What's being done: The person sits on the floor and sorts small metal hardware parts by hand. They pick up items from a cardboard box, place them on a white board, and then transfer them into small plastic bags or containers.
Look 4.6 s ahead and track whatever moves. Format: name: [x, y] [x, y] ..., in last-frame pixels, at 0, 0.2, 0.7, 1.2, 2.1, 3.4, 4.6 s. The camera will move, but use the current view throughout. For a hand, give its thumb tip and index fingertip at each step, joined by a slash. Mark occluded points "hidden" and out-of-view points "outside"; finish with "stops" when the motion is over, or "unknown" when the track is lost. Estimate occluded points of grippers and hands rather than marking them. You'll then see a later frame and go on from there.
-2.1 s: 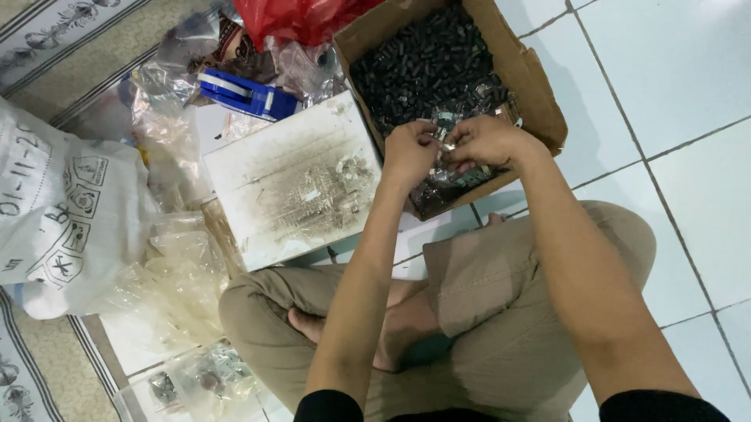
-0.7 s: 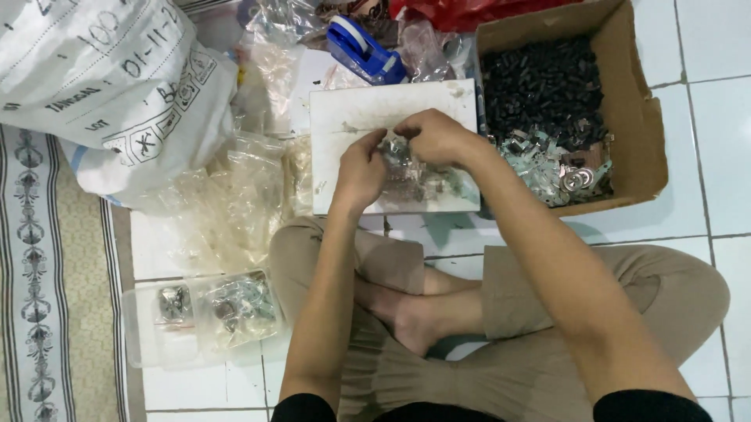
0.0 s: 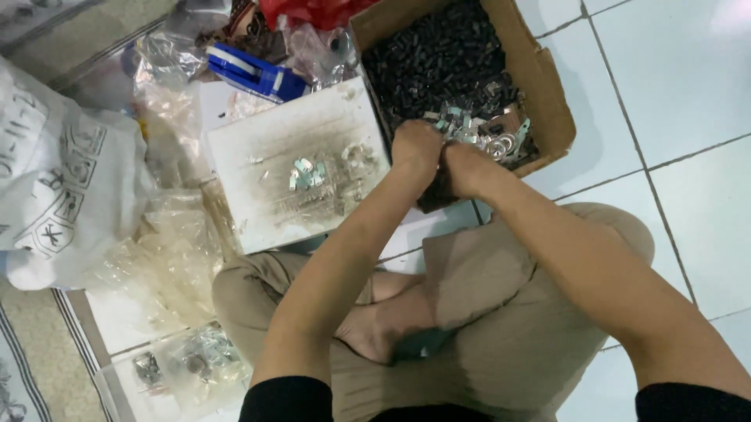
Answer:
bunch of small silver metal plates: hidden hidden hidden hidden [452, 145] [312, 157] [307, 173]
left hand: [417, 142]/[421, 144] [413, 129]/[415, 140] [419, 126]/[420, 138] [429, 136]/[435, 130] [458, 148]/[457, 142] [291, 164]/[295, 152] [424, 151]/[426, 157]
right hand: [445, 184]/[447, 175] [427, 183]/[428, 170] [427, 176]/[433, 175] [450, 170]/[447, 164] [461, 153]/[459, 139] [312, 157]/[305, 150] [454, 166]/[449, 162]

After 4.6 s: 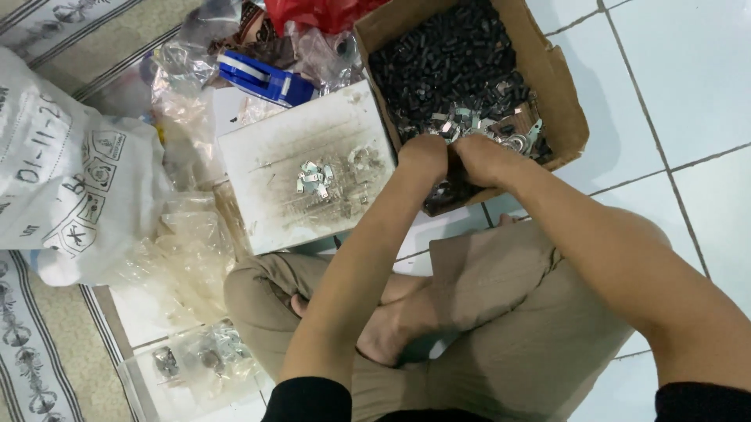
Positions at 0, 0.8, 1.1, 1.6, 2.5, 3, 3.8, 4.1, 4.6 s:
bunch of small silver metal plates: hidden [475, 164] [475, 157] [360, 158] [317, 172] stops
left hand: [432, 155]/[434, 160] [444, 177]/[444, 181] [449, 172]/[453, 172] [328, 168]/[329, 157] [283, 206]/[275, 179] [250, 208]/[246, 193] [239, 236]/[240, 237] [241, 231]/[244, 234] [223, 255]/[223, 252]
right hand: [463, 170]/[458, 165] [482, 160]/[480, 149] [482, 155]/[482, 148] [371, 162]/[368, 159] [329, 191]/[321, 149] [326, 190]/[307, 161] [328, 188]/[313, 170] stops

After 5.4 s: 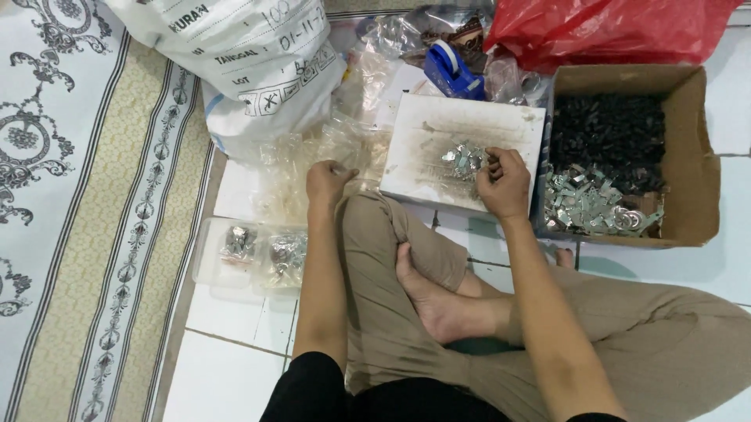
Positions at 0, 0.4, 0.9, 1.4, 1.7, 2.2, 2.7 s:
small clear plastic bag: [343, 164] [352, 148] [440, 164] [445, 163] [446, 168] [446, 163] [433, 168]
left hand: [354, 171]/[342, 168] [340, 142]/[351, 152] [426, 169]/[423, 154] [443, 184]/[445, 174] [443, 183]/[444, 178] [442, 182]/[441, 175] [439, 183]/[437, 180]
right hand: [485, 170]/[485, 153] [484, 165]/[490, 149] [448, 182]/[462, 162] [449, 181]/[465, 154] [450, 182]/[469, 155] [451, 181]/[465, 157] [448, 181]/[469, 143]

